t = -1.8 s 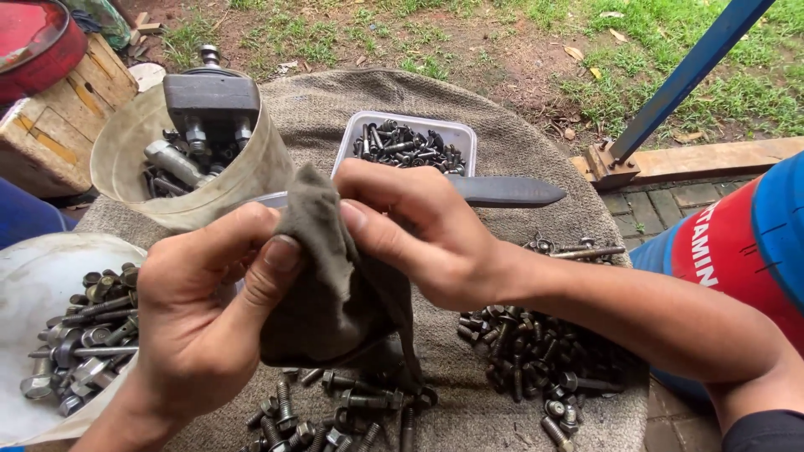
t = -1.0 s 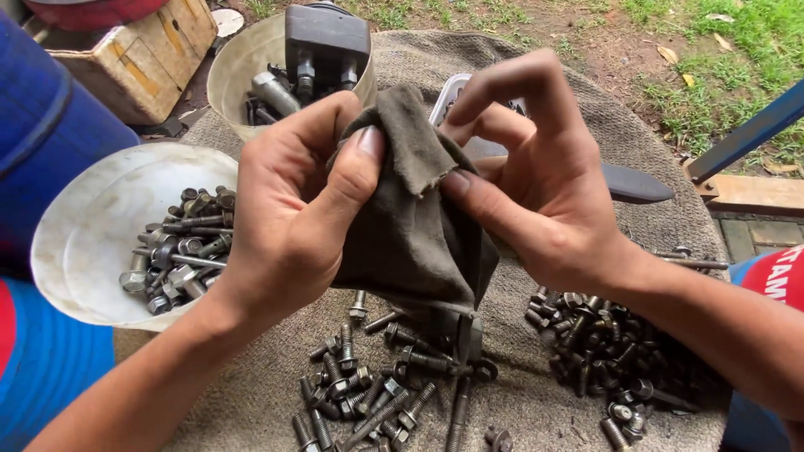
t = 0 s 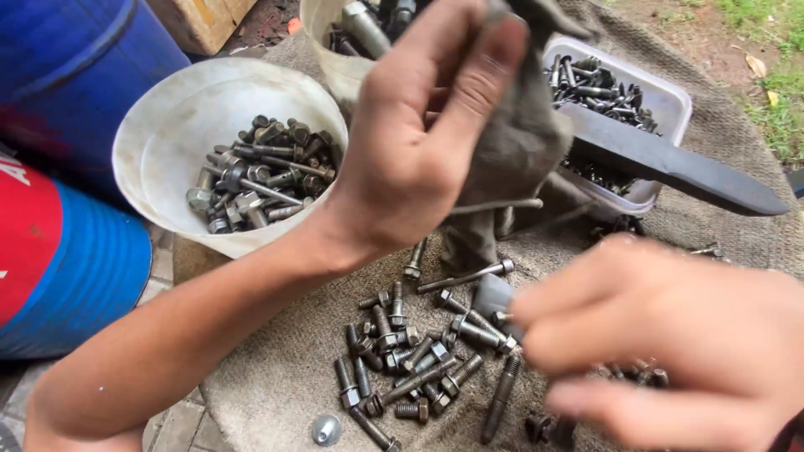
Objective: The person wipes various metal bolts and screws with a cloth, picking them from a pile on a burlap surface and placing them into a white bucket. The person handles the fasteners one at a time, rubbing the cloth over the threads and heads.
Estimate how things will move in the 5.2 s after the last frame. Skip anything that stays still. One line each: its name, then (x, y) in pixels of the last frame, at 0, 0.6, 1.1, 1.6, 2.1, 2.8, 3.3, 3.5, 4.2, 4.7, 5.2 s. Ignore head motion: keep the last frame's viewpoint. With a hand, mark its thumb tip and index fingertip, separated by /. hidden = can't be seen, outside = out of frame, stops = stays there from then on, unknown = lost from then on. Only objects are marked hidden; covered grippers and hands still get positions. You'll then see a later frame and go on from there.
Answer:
olive-gray cloth rag: (509, 138) (517, 153) (518, 168) (524, 102) (518, 88) (599, 101) (571, 168) (569, 122) (554, 153) (555, 176) (555, 140)
long silver socket-head bolt: (466, 276) (466, 276) (466, 276) (447, 287) (642, 124) (565, 131) (574, 113) (589, 107) (643, 82) (673, 61) (665, 75)
left hand: (507, 49)/(510, 77) (537, 108)/(512, 117) (535, 107)/(520, 110) (438, 34)/(432, 31) (466, 7)/outside (550, 131)/(577, 106) (523, 116)/(509, 100) (531, 122)/(520, 98) (541, 82)/(519, 68) (544, 109)/(528, 37) (546, 108)/(533, 37)
right hand: (555, 335)/(567, 331) (482, 392)/(455, 379) (526, 251)/(527, 248) (467, 284)/(468, 278) (691, 125)/(730, 88) (649, 112)/(684, 110) (643, 126)/(653, 86) (665, 115)/(653, 110) (694, 85)/(725, 58) outside/(779, 39) (769, 44)/(715, 58)

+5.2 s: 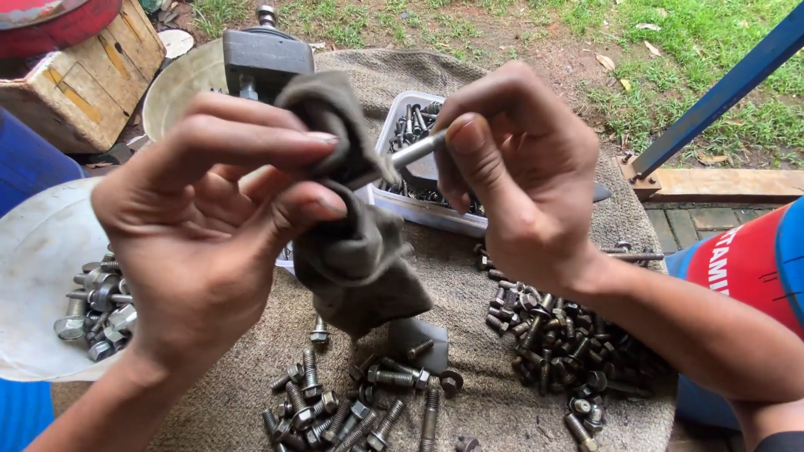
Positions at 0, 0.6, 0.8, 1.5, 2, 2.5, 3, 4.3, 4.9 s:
olive-gray cloth rag: (349, 220) (388, 237) (363, 255) (347, 216) (346, 215) (364, 231) (376, 271) (361, 256) (358, 255)
long silver socket-head bolt: (417, 151) (427, 151) (421, 159) (382, 200) (373, 172) (364, 141) (400, 197) hidden (391, 195)
left hand: (330, 197)/(301, 145) (354, 214)/(351, 201) (330, 222)/(338, 203) (294, 177)/(280, 108) (273, 158)/(264, 160) (344, 181)/(359, 175) (380, 222)/(386, 235) (350, 186)/(340, 234) (342, 180)/(331, 233)
right hand: (460, 125)/(448, 131) (456, 122)/(442, 132) (456, 129)/(444, 140) (379, 205)/(372, 217) (396, 210)/(388, 227) (374, 243)/(391, 247) (406, 203)/(411, 186) (394, 201)/(399, 205) (390, 202)/(389, 186)

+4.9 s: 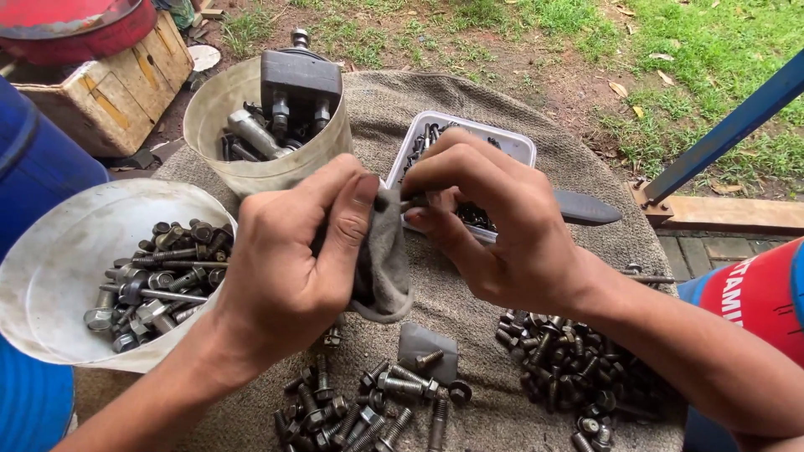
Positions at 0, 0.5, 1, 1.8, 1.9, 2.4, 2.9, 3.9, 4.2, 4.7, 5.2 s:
olive-gray cloth rag: (379, 257) (385, 259) (380, 262) (391, 262) (394, 261) (380, 204) (362, 211) (401, 214) (402, 204) (363, 230) (371, 227)
long silver socket-head bolt: (412, 203) (416, 207) (410, 215) (405, 206) (405, 207) (424, 169) (447, 199) hidden hidden (434, 210) (254, 201)
left hand: (369, 188)/(355, 236) (373, 192)/(360, 234) (372, 192)/(356, 237) (384, 197)/(372, 230) (389, 200)/(373, 228) (372, 170)/(385, 152) (362, 166)/(348, 148) (387, 208)/(378, 191) (376, 205)/(389, 202) (360, 194)/(332, 192) (421, 284)/(437, 228)
right hand: (411, 209)/(411, 196) (416, 197)/(440, 219) (413, 211)/(467, 244) (410, 210)/(406, 208) (415, 206)/(409, 206) (465, 146)/(458, 137) (415, 206)/(397, 166) (416, 199)/(427, 203) (413, 209)/(418, 201) (402, 209)/(401, 202) (308, 233)/(307, 213)

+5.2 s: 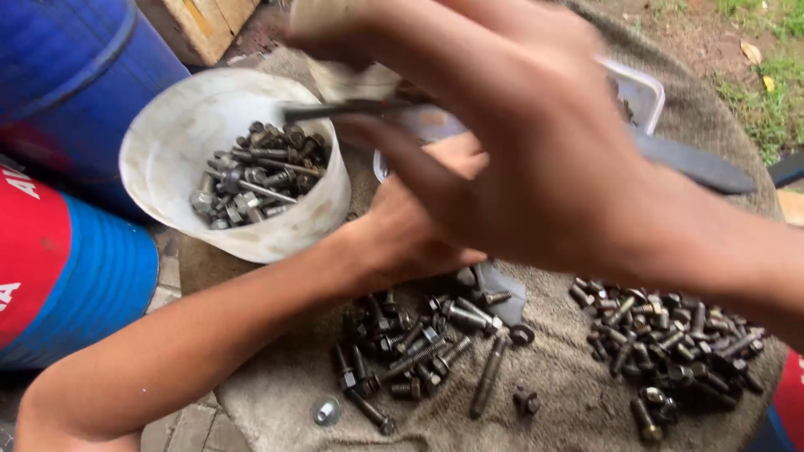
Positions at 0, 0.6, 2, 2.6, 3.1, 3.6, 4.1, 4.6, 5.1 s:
olive-gray cloth rag: (498, 144) (512, 141) (538, 72) (535, 30) (534, 67) (520, 111) (515, 97) (503, 104) (520, 95)
long silver socket-head bolt: (358, 109) (249, 174) stops
thick silver flange bolt: (462, 315) hidden hidden (538, 56) hidden hidden hidden (515, 59) (509, 68)
left hand: (512, 224)/(549, 165) (477, 96)/(477, 79) (484, 54)/(467, 35) (482, 78)/(494, 14) (500, 78)/(498, 31) (508, 93)/(484, 40) (503, 100)/(498, 44) (491, 73)/(472, 22) (499, 87)/(475, 32)
right hand: (445, 134)/(444, 113) (469, 322)/(489, 319) (460, 287)/(494, 286) (557, 55)/(566, 35) (548, 73)/(543, 76) (521, 74)/(542, 77) (546, 77)/(549, 84) (549, 48)/(557, 32) (546, 60)/(569, 64)

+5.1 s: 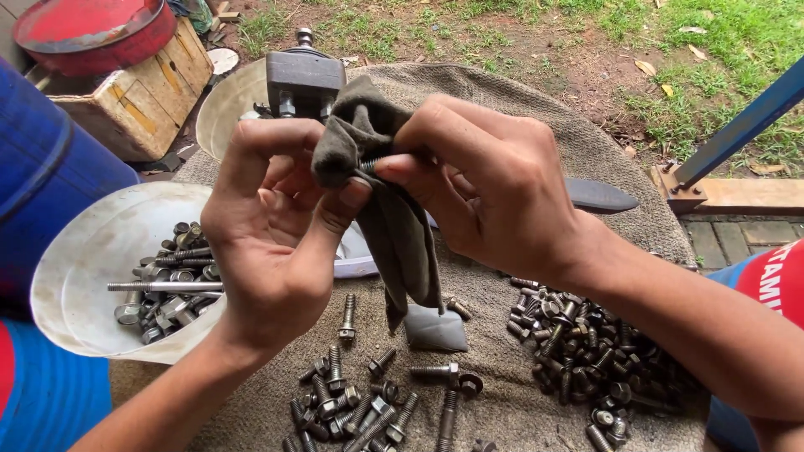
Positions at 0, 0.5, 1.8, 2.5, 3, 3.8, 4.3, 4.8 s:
olive-gray cloth rag: (381, 188) (375, 197) (377, 175) (378, 179) (363, 187) (368, 188) (402, 232) (384, 351)
thick silver flange bolt: (372, 164) (371, 172) (383, 152) (387, 169) (381, 157) (380, 153) (476, 107) hidden
left hand: (362, 184)/(325, 148) (360, 185)/(326, 153) (374, 186)/(332, 140) (366, 187)/(338, 155) (343, 167)/(324, 142) (346, 172)/(329, 141) (407, 226)/(405, 204) (410, 239)/(413, 209)
right hand: (384, 165)/(412, 159) (389, 167)/(423, 186) (392, 144)/(416, 159) (397, 151)/(437, 193) (378, 172)/(389, 150) (387, 162)/(398, 156) (494, 140)/(467, 124) (241, 333)/(258, 311)

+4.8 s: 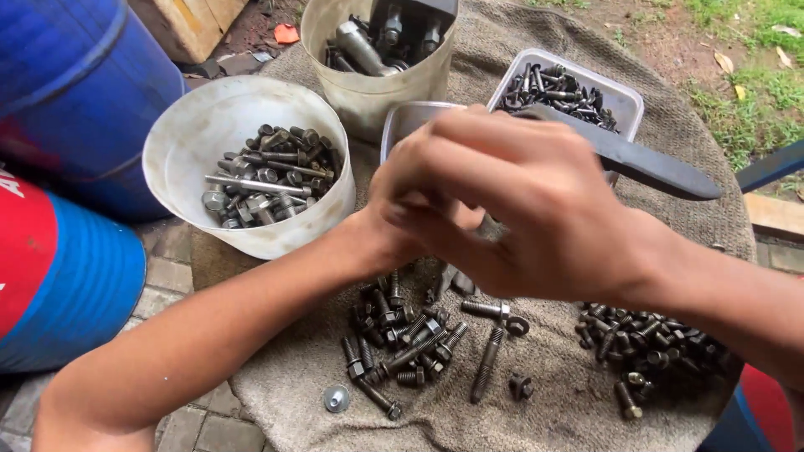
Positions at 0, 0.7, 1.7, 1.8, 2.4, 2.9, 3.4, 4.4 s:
olive-gray cloth rag: (459, 270) (484, 107) (481, 173) (483, 173) (480, 173) (490, 176) (477, 170) (469, 154)
dark steel flange bolt: (485, 310) (527, 227) hidden hidden hidden hidden hidden (511, 147)
left hand: (507, 173)/(519, 143) (458, 124)/(449, 68) (461, 180)/(461, 147) (464, 187)/(459, 156) (456, 184)/(454, 155) (468, 187)/(464, 158) (456, 181)/(453, 146) (452, 173)/(448, 137)
right hand: (390, 211)/(405, 195) (534, 238)/(516, 224) (509, 164)/(520, 149) (513, 163)/(520, 147) (517, 164)/(511, 171) (517, 167)/(534, 183) (504, 166)/(506, 160) (509, 159)/(521, 128)

